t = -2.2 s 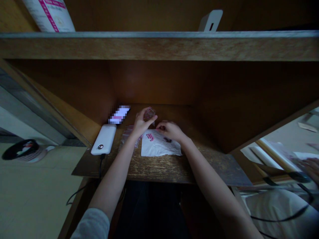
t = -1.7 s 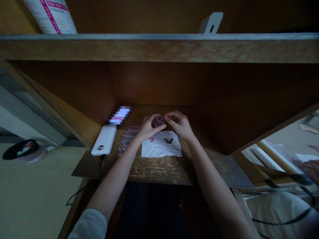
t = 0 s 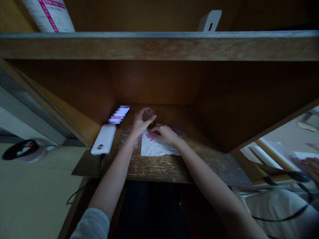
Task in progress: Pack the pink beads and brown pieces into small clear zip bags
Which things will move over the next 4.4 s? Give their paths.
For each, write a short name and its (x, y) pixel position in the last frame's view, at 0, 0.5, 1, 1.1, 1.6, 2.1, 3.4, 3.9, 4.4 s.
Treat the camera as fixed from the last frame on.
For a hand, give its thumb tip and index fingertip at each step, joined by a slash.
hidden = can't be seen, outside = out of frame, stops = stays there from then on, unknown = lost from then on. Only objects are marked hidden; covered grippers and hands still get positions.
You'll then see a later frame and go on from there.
small clear zip bag with beads: (149, 118) (151, 118) (158, 122) (155, 120) (148, 116) (148, 116) (149, 117) (150, 117) (157, 121)
left hand: (154, 116)/(150, 110) (157, 118)/(153, 110) (165, 125)/(162, 116) (162, 123)/(159, 114) (153, 114)/(150, 109) (154, 115)/(151, 109) (155, 117)/(151, 109) (155, 117)/(152, 110) (164, 125)/(161, 115)
right hand: (153, 134)/(149, 135) (165, 119)/(164, 120) (164, 118)/(162, 118) (165, 116)/(163, 116) (156, 134)/(152, 134) (154, 136)/(150, 136) (153, 136)/(151, 137) (158, 124)/(157, 125) (165, 117)/(164, 117)

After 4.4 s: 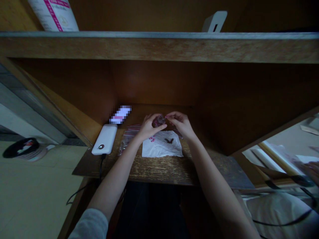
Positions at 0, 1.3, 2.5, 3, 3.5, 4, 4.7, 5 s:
small clear zip bag with beads: (159, 122) (152, 117) (159, 122) (159, 122) (163, 123) (162, 123) stops
left hand: (165, 125)/(163, 116) (157, 117)/(155, 110) (166, 127)/(164, 116) (166, 126)/(162, 114) (160, 116)/(159, 117) (158, 115)/(157, 119) (160, 118)/(160, 119) (163, 121)/(162, 120)
right hand: (167, 117)/(166, 118) (167, 142)/(167, 142) (165, 120)/(163, 122) (165, 121)/(164, 124) (171, 116)/(169, 113) (169, 118)/(169, 110) (166, 119)/(166, 113) (164, 120)/(164, 116)

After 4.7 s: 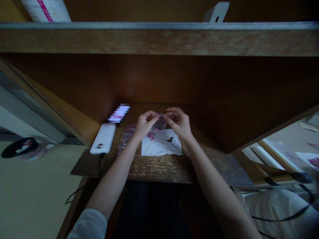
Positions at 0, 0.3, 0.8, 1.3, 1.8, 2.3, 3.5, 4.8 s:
small clear zip bag with beads: (160, 123) (160, 123) (160, 122) (160, 123) (130, 128) (133, 139) (135, 137) (143, 119)
clear zip bag filled with pink beads: (128, 135) (128, 135) (128, 135) (128, 135) (128, 135) (128, 135) (134, 140) (143, 121)
left hand: (159, 117)/(159, 118) (162, 119)/(161, 119) (159, 114)/(162, 117) (163, 117)/(163, 117) (130, 116)/(132, 120) (132, 134)/(130, 124) (140, 146)/(135, 131) (151, 122)/(147, 115)
right hand: (166, 117)/(165, 111) (163, 118)/(163, 114) (166, 116)/(166, 112) (165, 117)/(166, 110) (166, 117)/(164, 113) (184, 122)/(184, 118) (147, 132)/(145, 125) (157, 133)/(154, 130)

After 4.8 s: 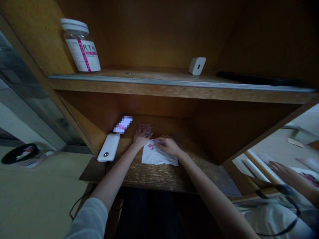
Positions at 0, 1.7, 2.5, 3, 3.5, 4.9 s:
left hand: (152, 134)/(148, 127) (140, 127)/(135, 121) unknown
right hand: (157, 144)/(154, 141) (178, 139)/(177, 140) stops

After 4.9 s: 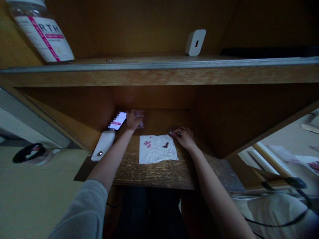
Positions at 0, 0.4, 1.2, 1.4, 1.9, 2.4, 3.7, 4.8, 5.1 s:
small clear zip bag with beads: hidden (143, 122) (136, 127) (134, 129) stops
small clear zip bag, nearly empty: (173, 132) (174, 133) (175, 135) (174, 135) (166, 126) (155, 126) (157, 133) (154, 130) (133, 120)
right hand: (174, 133)/(174, 135) (174, 133)/(173, 134) (175, 134)/(174, 134) (174, 135)/(174, 136) (168, 125)/(168, 126) (157, 126)/(157, 125) (159, 131)/(157, 135) (161, 128)/(158, 128) (153, 133)/(152, 131)

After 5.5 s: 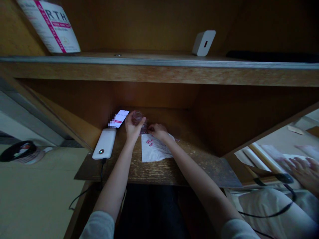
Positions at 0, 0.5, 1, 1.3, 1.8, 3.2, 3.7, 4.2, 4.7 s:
small clear zip bag, nearly empty: (138, 119) (145, 122) (155, 127) (156, 127) (156, 128) (151, 120) (151, 122) (152, 123) (155, 125)
left hand: (144, 118)/(136, 112) (152, 124)/(145, 114) (161, 133)/(157, 119) (162, 133)/(158, 120) (162, 134)/(157, 121) (145, 120)/(146, 121) (145, 120)/(145, 122) (145, 122)/(146, 124) (149, 123)/(149, 126)
right hand: (149, 131)/(148, 130) (151, 128)/(152, 129) (160, 125)/(158, 126) (159, 127)/(156, 127) (163, 126)/(157, 125) (161, 128)/(159, 127) (153, 136)/(152, 136) (161, 126)/(160, 126) (162, 122)/(162, 122)

